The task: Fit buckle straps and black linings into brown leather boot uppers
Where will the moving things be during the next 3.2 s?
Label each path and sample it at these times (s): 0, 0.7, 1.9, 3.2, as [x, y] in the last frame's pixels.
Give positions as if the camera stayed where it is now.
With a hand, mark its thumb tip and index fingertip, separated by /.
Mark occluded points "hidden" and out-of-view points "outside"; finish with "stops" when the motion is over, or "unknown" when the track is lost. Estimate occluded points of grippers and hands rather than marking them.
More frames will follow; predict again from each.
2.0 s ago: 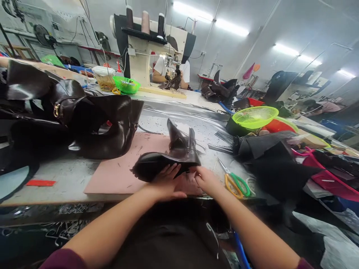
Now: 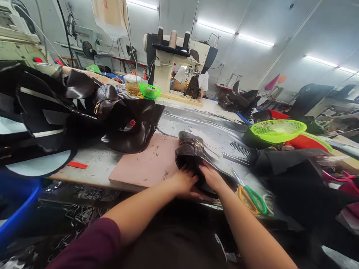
brown leather boot upper with gold buckle: [195, 158] [194, 160] [189, 154] [190, 157]
left hand: [199, 199]/[197, 177] [182, 177]/[186, 176] [182, 178]/[188, 170] [178, 183]/[182, 180]
right hand: [200, 163]/[191, 159] [194, 191]/[190, 176] [191, 178]/[188, 178] [211, 197]/[205, 200]

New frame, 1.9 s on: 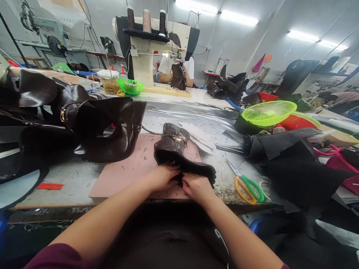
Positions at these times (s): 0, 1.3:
left hand: [175, 183]/[181, 172] [170, 191]/[174, 185]
right hand: [185, 181]/[181, 182] [207, 203]/[201, 207]

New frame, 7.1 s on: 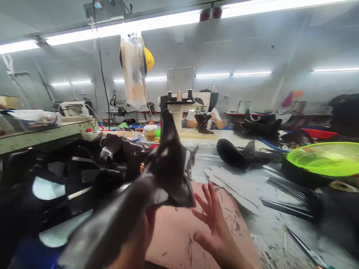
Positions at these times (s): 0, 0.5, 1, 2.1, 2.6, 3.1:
brown leather boot upper with loose strap: hidden [195, 216] [193, 205] [187, 211] stops
white lining sheet: hidden hidden [231, 179] [256, 187] outside outside
right hand: [196, 221]/[211, 186] [229, 208]/[223, 198] [239, 184]/[240, 183] [309, 220]/[287, 206] outside/[261, 267] outside

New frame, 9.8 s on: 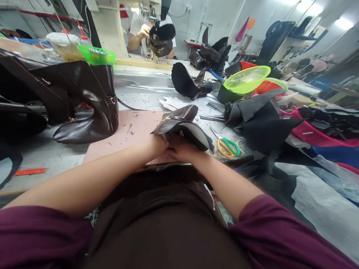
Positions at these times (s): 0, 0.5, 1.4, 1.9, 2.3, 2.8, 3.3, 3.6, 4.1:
brown leather boot upper with loose strap: [182, 129] [124, 121] [142, 118] [152, 140] [150, 136] [144, 127] stops
narrow black strip: hidden [209, 114] [209, 114] [209, 114] [207, 113] [168, 120] [163, 125] [163, 131] [116, 123]
left hand: [163, 147]/[164, 147] [159, 122]/[163, 127] [153, 131]/[155, 118] unknown
right hand: [169, 149]/[167, 137] [165, 126]/[162, 125] [165, 142]/[168, 117] [181, 115]/[180, 121] [198, 111]/[197, 112] [177, 120]/[176, 121] [169, 127]/[165, 129] [172, 131]/[169, 133] [201, 134]/[195, 154]

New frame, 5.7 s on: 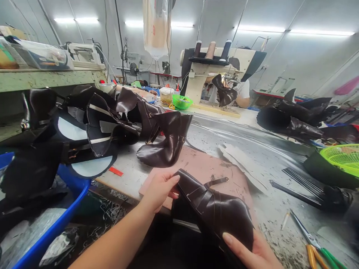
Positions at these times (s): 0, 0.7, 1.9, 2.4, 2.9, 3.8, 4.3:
brown leather boot upper with loose strap: [216, 213] [223, 214] [225, 211] [221, 159] [224, 185] [221, 208] [225, 215]
left hand: [183, 177]/[184, 181] [207, 197]/[204, 199] [216, 198]/[211, 197] [264, 232]/[273, 240] unknown

